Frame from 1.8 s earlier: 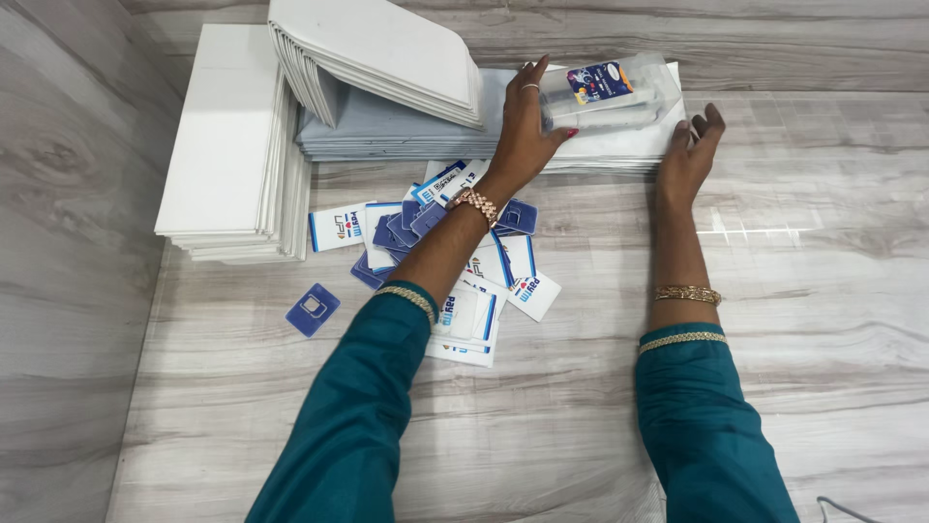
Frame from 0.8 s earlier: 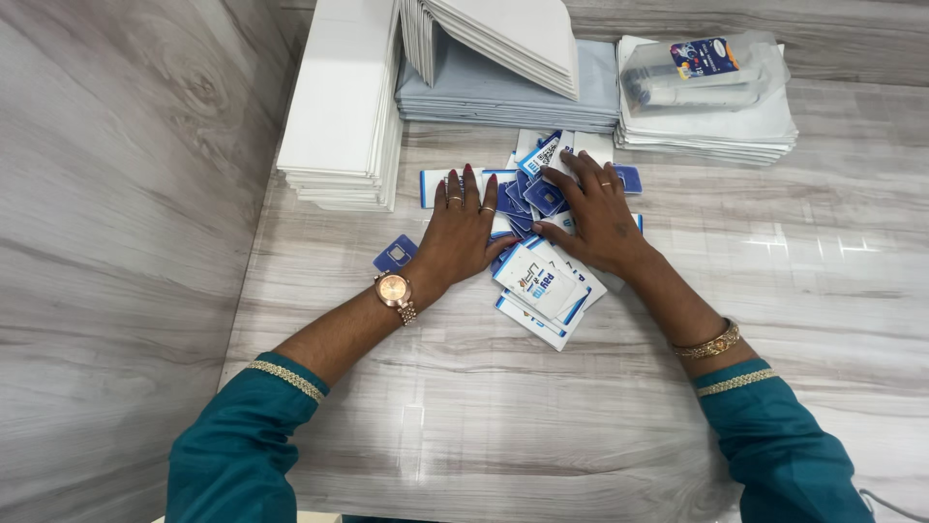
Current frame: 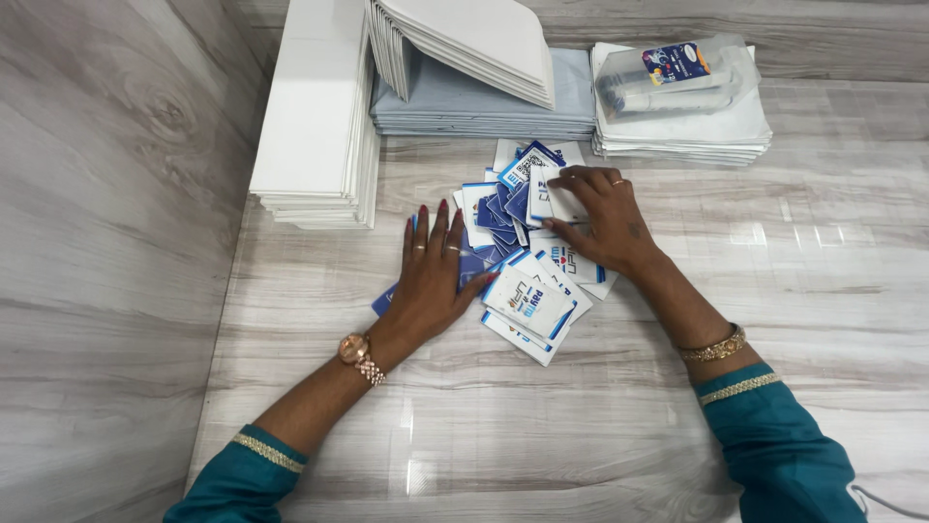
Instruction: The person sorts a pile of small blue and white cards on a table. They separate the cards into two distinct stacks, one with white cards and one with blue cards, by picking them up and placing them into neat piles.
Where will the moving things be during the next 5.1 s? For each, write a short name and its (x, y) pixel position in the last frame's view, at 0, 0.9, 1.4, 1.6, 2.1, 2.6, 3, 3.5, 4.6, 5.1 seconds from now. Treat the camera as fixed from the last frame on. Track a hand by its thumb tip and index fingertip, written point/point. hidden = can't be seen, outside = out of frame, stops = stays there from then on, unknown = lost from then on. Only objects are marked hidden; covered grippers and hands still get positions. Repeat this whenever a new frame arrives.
first bunch of white Paytm cards: (528, 301) (534, 302) (524, 290) (537, 294) (533, 291) (484, 310) (496, 338) (503, 343) (484, 270) (454, 175)
pile of blue SIM cards: (504, 218) (553, 192) stops
left hand: (494, 277)/(455, 213) (528, 357)/(505, 256) (522, 343)/(515, 270) (508, 325)/(512, 272) (513, 320)/(503, 250) (488, 327)/(505, 321) (521, 360)/(534, 345) (524, 368)/(535, 338) (463, 257)/(505, 247) (435, 205)/(418, 166)
right hand: (548, 226)/(555, 184) (549, 332)/(553, 262) (531, 339)/(541, 302) (564, 318)/(561, 294) (541, 323)/(547, 291) (511, 363)/(535, 303) (498, 414)/(493, 352) (503, 398)/(495, 334) (511, 313)/(512, 305) (471, 208)/(456, 192)

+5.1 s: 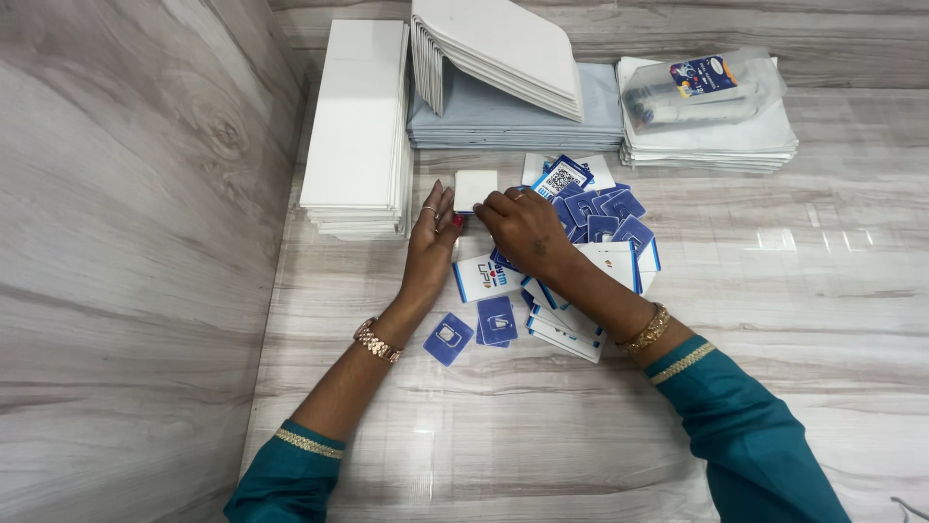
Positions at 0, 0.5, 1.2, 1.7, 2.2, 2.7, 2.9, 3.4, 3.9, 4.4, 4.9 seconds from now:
first bunch of white Paytm cards: (476, 192) (471, 172) stops
second bunch of white Paytm cards: hidden hidden (541, 224) (545, 232) (546, 231) (558, 227) (570, 220) (557, 214) (535, 237) (518, 225) (512, 229)
pile of blue SIM cards: (592, 218) (592, 218) (552, 283) (558, 290) (551, 311) stops
left hand: (456, 220)/(439, 181) (461, 216)/(444, 172) (513, 354)/(484, 282) (508, 287)/(489, 251) (538, 253)/(518, 208) (533, 255)/(522, 214) (537, 254)/(522, 206) (528, 204)/(530, 199) (509, 195)/(542, 204) (535, 222)/(549, 214) (533, 225)/(527, 197)
right hand: (493, 223)/(477, 207) (485, 206)/(473, 196) (524, 277)/(520, 241) (564, 252)/(589, 197) (561, 270)/(569, 211) (599, 238)/(597, 223) (612, 211)/(612, 198) (605, 218)/(619, 208) (535, 300)/(547, 260) (546, 274)/(539, 255) (552, 262)/(556, 246)

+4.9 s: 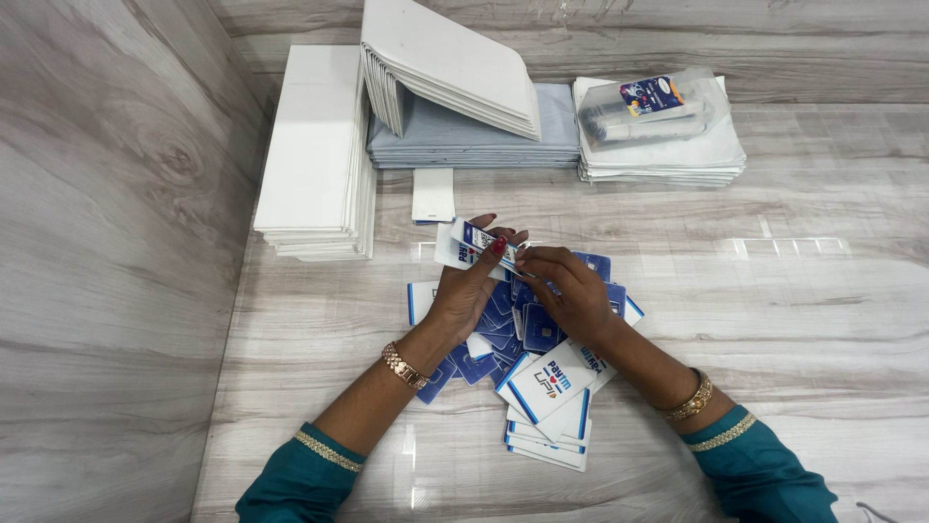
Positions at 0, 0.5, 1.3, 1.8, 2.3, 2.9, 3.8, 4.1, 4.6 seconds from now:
second bunch of white Paytm cards: (479, 250) (482, 253) (484, 259) (496, 288) (508, 287) (505, 279) (511, 242) (499, 217) (435, 195)
left hand: (498, 245)/(493, 218) (478, 233)/(497, 207) (493, 238)/(508, 227) (514, 283)/(526, 298) (506, 270)/(529, 263) (494, 258)/(516, 248) (440, 216)/(446, 195) (427, 224)/(405, 181) (429, 230)/(402, 185)
right hand: (520, 281)/(522, 264) (512, 296)/(511, 281) (519, 272)/(512, 254) (494, 339)/(495, 260) (500, 335)/(520, 239) (506, 320)/(507, 269) (547, 260)/(545, 257) (529, 232)/(524, 225) (451, 224)/(441, 213)

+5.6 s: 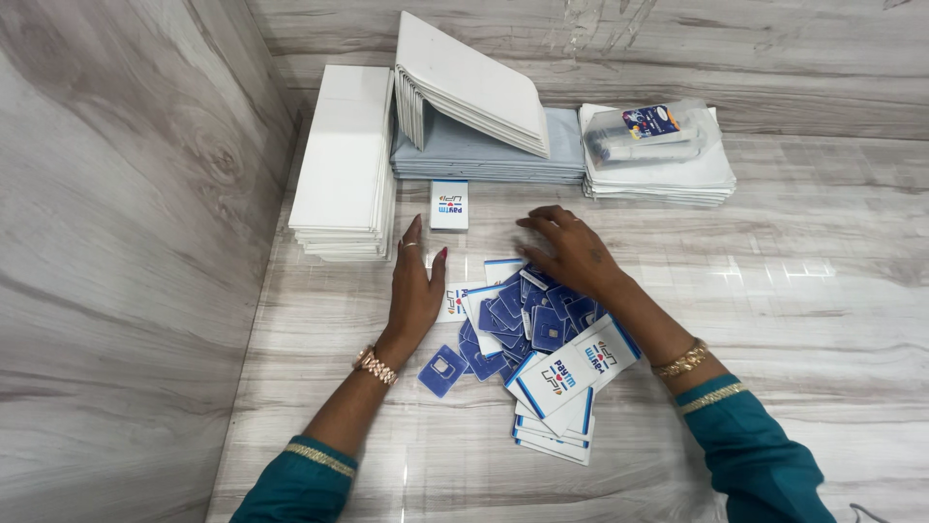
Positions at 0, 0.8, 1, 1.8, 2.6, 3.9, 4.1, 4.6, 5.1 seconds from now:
third bunch of white Paytm cards: (464, 301) (488, 292) (481, 291) (475, 292) (475, 295) (512, 295) (517, 280) (524, 248) (526, 240)
pile of blue SIM cards: (534, 314) (547, 320) (549, 316) (543, 309) (544, 313) (543, 325) (553, 306) stops
single blue SIM card: (443, 370) (443, 370) (454, 360) (462, 333) stops
left hand: (445, 253)/(416, 219) (516, 323)/(490, 262) (491, 351)/(467, 271) (478, 329)/(459, 271) (479, 316)/(456, 270) (503, 303)/(497, 276) (510, 288)/(507, 270) (465, 230)/(464, 211) (475, 218)/(472, 198)
right hand: (521, 250)/(521, 221) (519, 303)/(518, 259) (520, 311)/(522, 261) (526, 293)/(534, 253) (571, 264)/(569, 241) (523, 309)/(521, 265) (539, 293)/(536, 273) (591, 261)/(587, 244) (580, 249)/(577, 234)

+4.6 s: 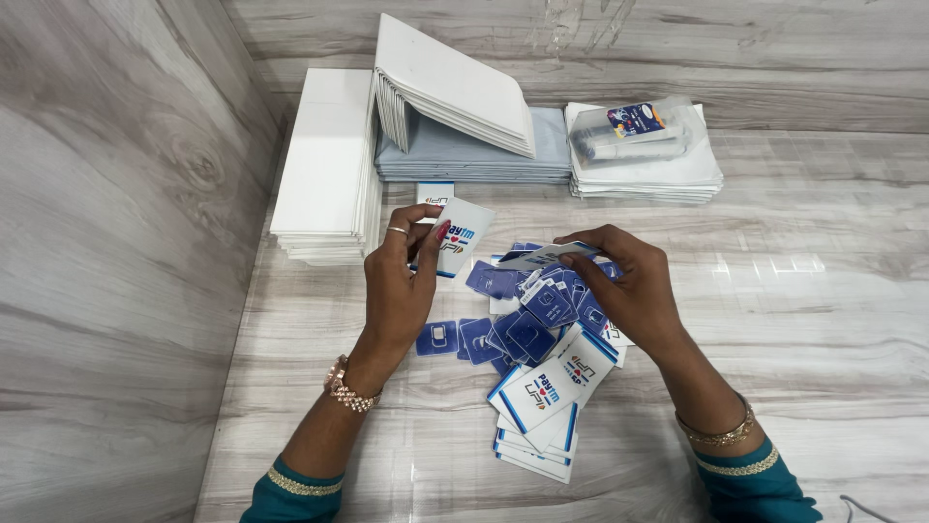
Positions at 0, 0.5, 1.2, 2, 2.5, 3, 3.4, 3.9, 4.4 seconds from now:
third bunch of white Paytm cards: (501, 250) (502, 242) (482, 263) (499, 268) (457, 243) (443, 218) stops
left hand: (440, 234)/(439, 214) (450, 221)/(448, 201) (474, 252)/(496, 241) (476, 242)/(514, 246) (423, 225)/(466, 221) (430, 257)/(403, 214) (430, 261)/(406, 218) (492, 320)/(484, 276) (549, 451)/(529, 368)
right hand: (568, 262)/(565, 245) (557, 250)/(554, 235) (471, 327)/(479, 221) (484, 335)/(491, 230) (488, 275)/(492, 271) (466, 236)/(464, 227) (459, 240)/(445, 232) (565, 286)/(563, 265) (587, 379)/(602, 353)

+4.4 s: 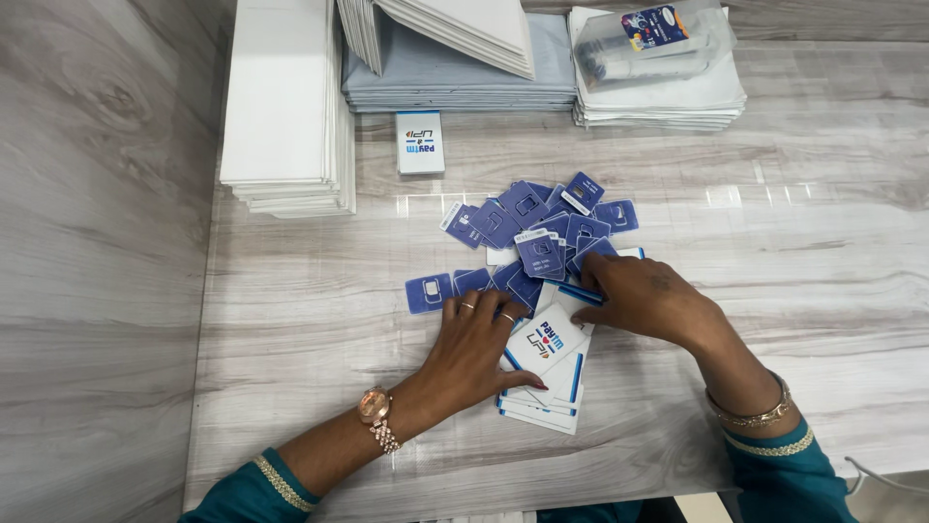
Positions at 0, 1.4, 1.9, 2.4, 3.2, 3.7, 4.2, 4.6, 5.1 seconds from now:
fourth bunch of white Paytm cards: (547, 337) (489, 263) (493, 258) (448, 228) (415, 138) (415, 129) (418, 142) stops
fifth bunch of white Paytm cards: hidden (519, 362) (519, 362) (519, 362) (519, 362) (519, 362) (519, 362) (518, 349) (504, 288)
left hand: (542, 396)/(520, 311) (477, 275)/(482, 230) (472, 277)/(484, 243) (448, 246)/(445, 233) (416, 185)/(378, 135) (417, 183)/(384, 130) (528, 326)/(530, 258) (517, 393)/(518, 284) (481, 301)/(483, 287)
right hand: (582, 321)/(598, 293) (510, 279)/(496, 244) (516, 265)/(512, 232) (449, 279)/(474, 174) (438, 188)/(426, 108) (433, 173)/(422, 111) (541, 329)/(538, 267) (543, 379)/(541, 300) (531, 296)/(533, 274)

